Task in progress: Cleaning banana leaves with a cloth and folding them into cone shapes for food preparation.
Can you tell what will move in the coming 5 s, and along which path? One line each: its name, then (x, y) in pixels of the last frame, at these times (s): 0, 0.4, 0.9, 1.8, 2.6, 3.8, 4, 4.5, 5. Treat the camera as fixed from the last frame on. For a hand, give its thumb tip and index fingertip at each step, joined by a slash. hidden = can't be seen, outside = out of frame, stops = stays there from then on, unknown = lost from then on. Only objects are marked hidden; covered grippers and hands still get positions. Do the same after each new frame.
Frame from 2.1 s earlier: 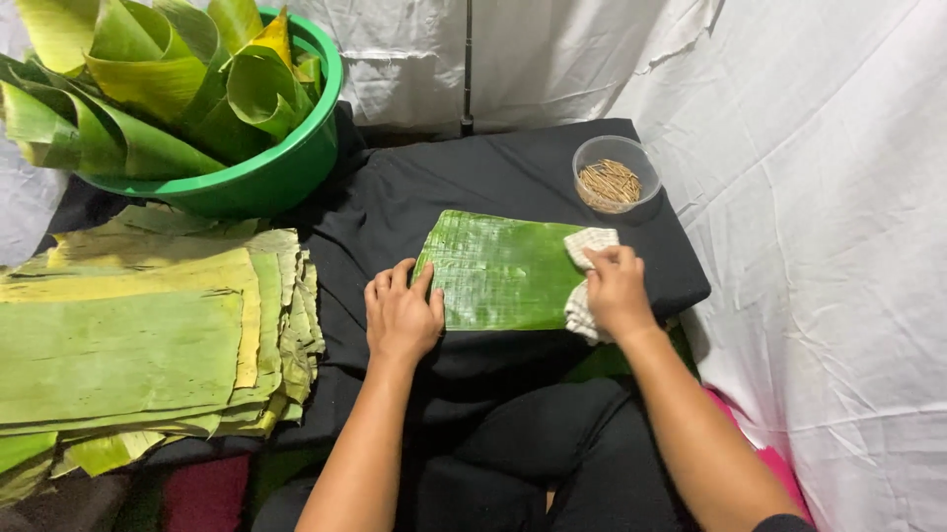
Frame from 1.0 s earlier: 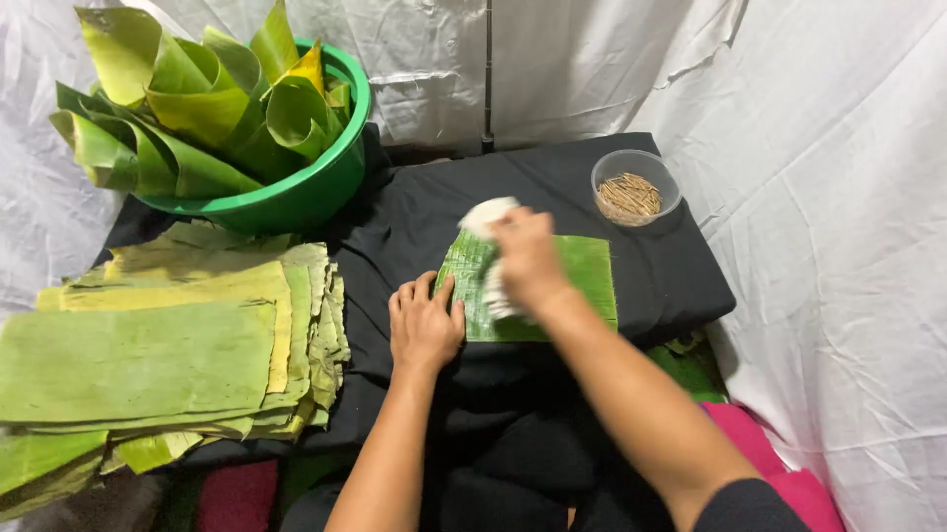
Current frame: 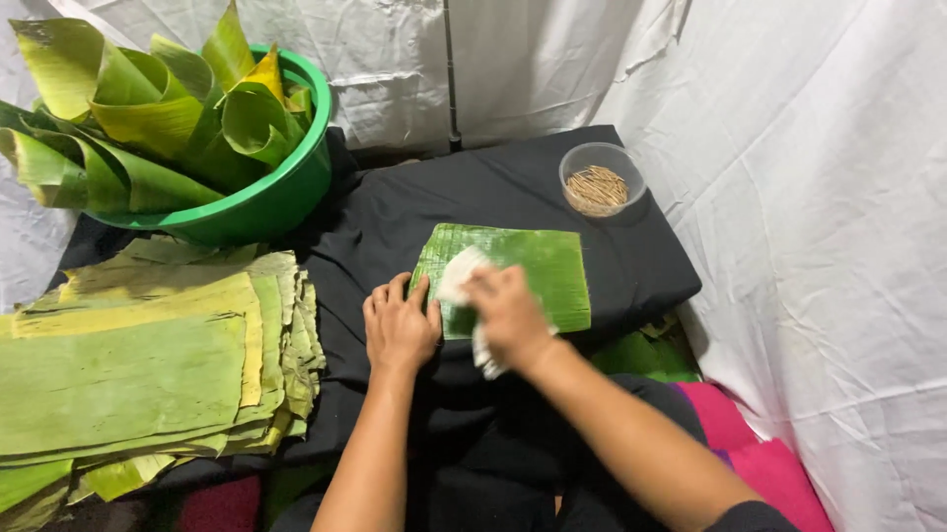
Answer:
white checkered cloth: (473, 303) (578, 285) (642, 252) stops
glossy green banana leaf: (511, 278) (499, 279) (505, 280) (488, 226) (485, 300) (525, 372) (524, 343) (532, 355) (526, 353)
left hand: (435, 305)/(424, 282) (436, 302)/(424, 280) (437, 304)/(409, 280) (386, 262)/(389, 254) (393, 336)/(411, 321) (493, 305)/(513, 317) (477, 388)/(481, 350) (466, 471)/(503, 369) (485, 412)/(496, 384)
right hand: (490, 314)/(459, 296) (599, 301)/(567, 277) (580, 244)/(577, 230) (590, 225)/(597, 228) (536, 244)/(539, 204) (519, 335)/(538, 337) (509, 303)/(517, 306) (515, 325)/(513, 312) (536, 298)/(524, 289)

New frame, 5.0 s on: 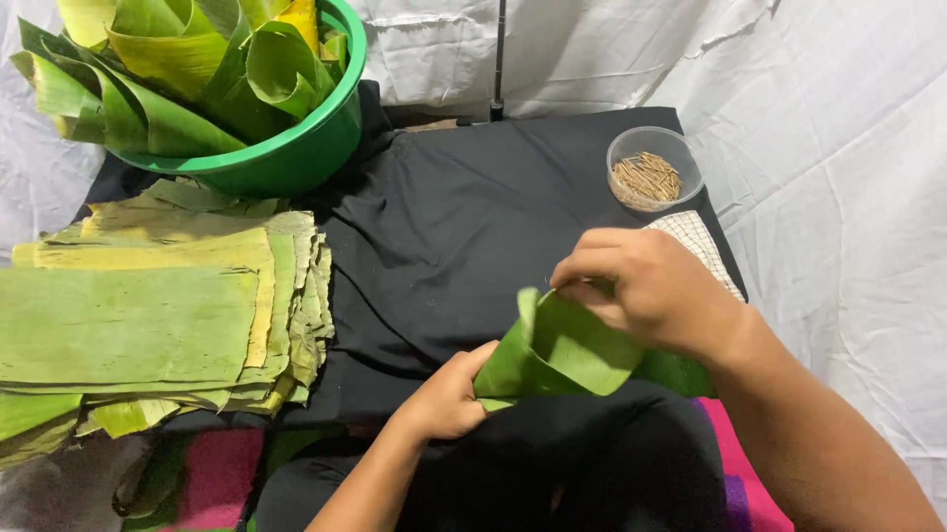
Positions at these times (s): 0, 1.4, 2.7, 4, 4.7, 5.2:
glossy green banana leaf: (555, 352) (565, 262) (565, 110) (598, 108) (605, 112) (606, 116)
left hand: (503, 403)/(518, 377) (554, 350)/(548, 285) (553, 152)/(570, 146) (577, 158)/(593, 150) stops
right hand: (574, 297)/(563, 286) (551, 335)/(559, 293) (659, 158)/(653, 168) (614, 166)/(609, 161) (620, 165)/(614, 165) (618, 170)/(617, 163)

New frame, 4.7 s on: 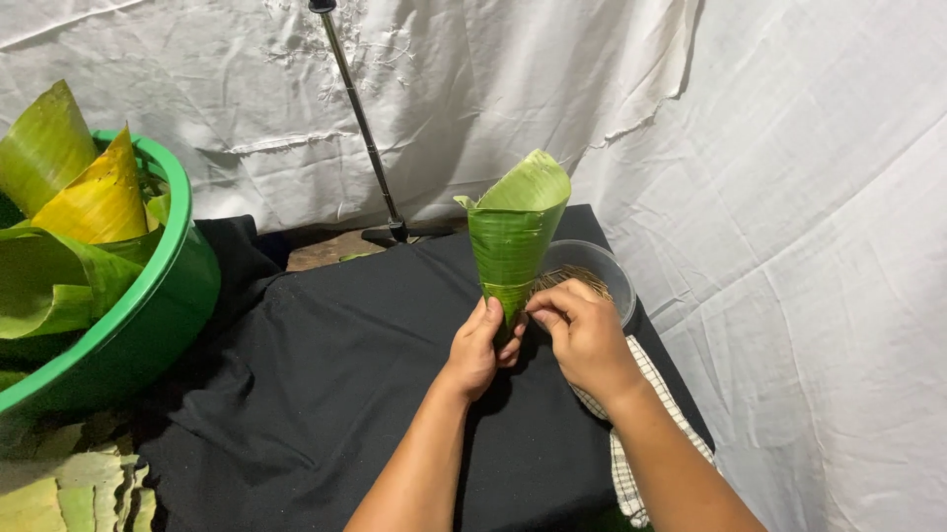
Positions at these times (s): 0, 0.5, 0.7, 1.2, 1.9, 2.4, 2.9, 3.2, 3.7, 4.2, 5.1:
glossy green banana leaf: (513, 236) (516, 240) (509, 238) (506, 239) (496, 269) (200, 515) outside outside outside outside outside
pale green rectangular banana leaf: (9, 517) (9, 517) (9, 517) (9, 517) (9, 517) (9, 517) (9, 517) (9, 517) (9, 517) (9, 517) outside
left hand: (488, 295)/(516, 280) (491, 298)/(516, 279) (488, 298)/(513, 281) (490, 299)/(515, 279) (442, 334)/(504, 298) outside/(297, 490) outside (34, 528)/outside outside (38, 361)/(23, 340) outside
right hand: (536, 311)/(529, 311) (535, 314)/(533, 306) (528, 314)/(532, 302) (531, 309)/(540, 297) (495, 335)/(524, 282) outside/(308, 451) outside/(186, 505) (79, 486)/(48, 406) (34, 323)/(26, 252) (79, 315)/(36, 274) outside/(58, 505)

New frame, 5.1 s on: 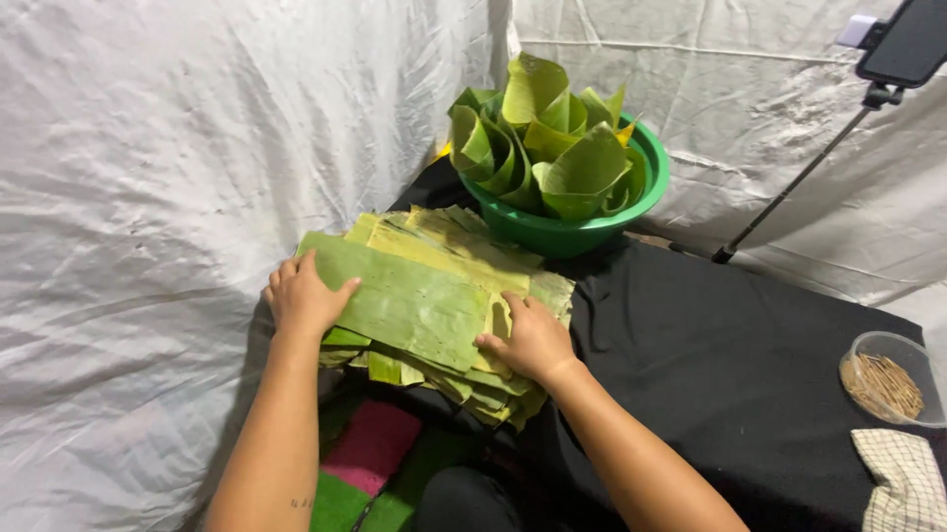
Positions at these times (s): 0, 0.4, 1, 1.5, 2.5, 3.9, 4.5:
white checkered cloth: (904, 480) (904, 480) (904, 480) (904, 480) outside (675, 406) (826, 450)
pale green rectangular banana leaf: (397, 301) (405, 299) (589, 312) (728, 407) (745, 418) (747, 423) (732, 417)
left hand: (356, 282)/(313, 254) (339, 276)/(316, 260) (481, 295)/(489, 284) (635, 375)/(642, 368) (650, 389)/(650, 376) stops
right hand: (479, 338)/(506, 295) (469, 325)/(491, 288) (688, 342)/(701, 307) (890, 455)/(892, 442) outside (663, 379)/(666, 359) (817, 420)/(823, 409)

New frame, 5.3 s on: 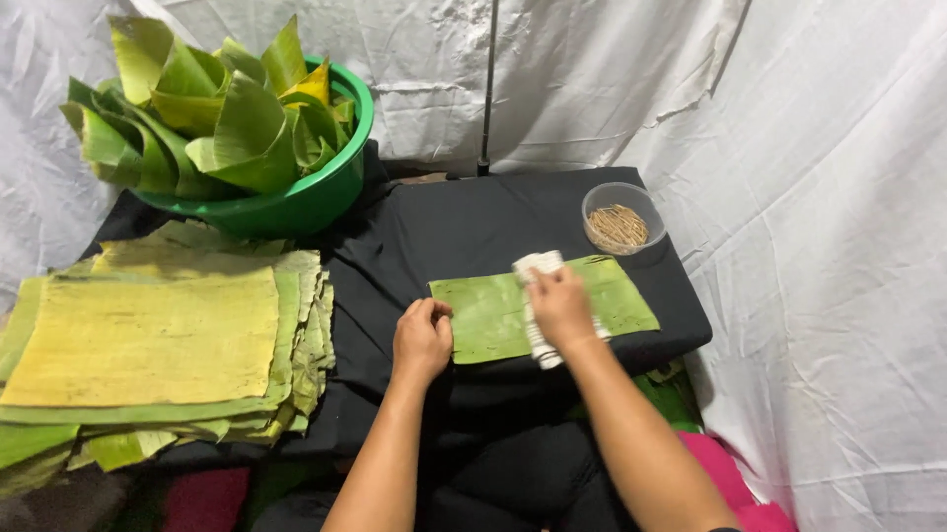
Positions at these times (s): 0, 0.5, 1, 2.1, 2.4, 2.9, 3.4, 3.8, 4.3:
white checkered cloth: (547, 306) (572, 290) (507, 319) (534, 315) (621, 305) (486, 323) (598, 311) (551, 308) (545, 316)
pale green rectangular banana leaf: (525, 313) (531, 314) (554, 306) (558, 305) (544, 309) (554, 311) (540, 311) (531, 314) (564, 309)
right hand: (529, 288)/(531, 271) (565, 272)/(566, 252) (480, 314)/(486, 290) (511, 299)/(508, 280) (601, 285)/(607, 268) (473, 307)/(468, 280) (574, 294)/(583, 271) (540, 277)/(540, 264) (521, 296)/(522, 279)

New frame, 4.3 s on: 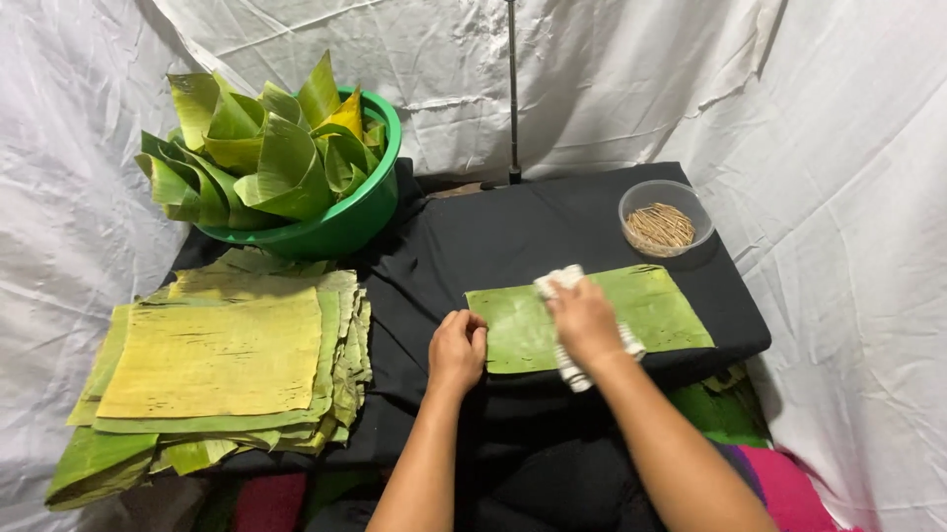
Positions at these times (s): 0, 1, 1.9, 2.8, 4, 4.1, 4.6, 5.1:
white checkered cloth: (574, 325) (533, 337) (519, 333) (623, 313) (588, 326) (590, 326) (587, 311) (465, 319)
pale green rectangular banana leaf: (592, 318) (597, 323) (587, 323) (572, 330) (553, 333) (551, 333) (554, 331) (578, 334)
left hand: (483, 334)/(483, 331) (483, 337)/(484, 333) (475, 336)/(476, 333) (480, 336)/(482, 332) (477, 329)/(482, 324) (479, 326)/(477, 316) (635, 311)/(612, 288) (476, 326)/(488, 290)
right hand: (549, 305)/(550, 288) (509, 318)/(512, 300) (495, 308)/(495, 295) (612, 285)/(610, 271) (604, 287)/(605, 279) (625, 293)/(623, 280) (628, 300)/(628, 287) (626, 302)/(625, 285)

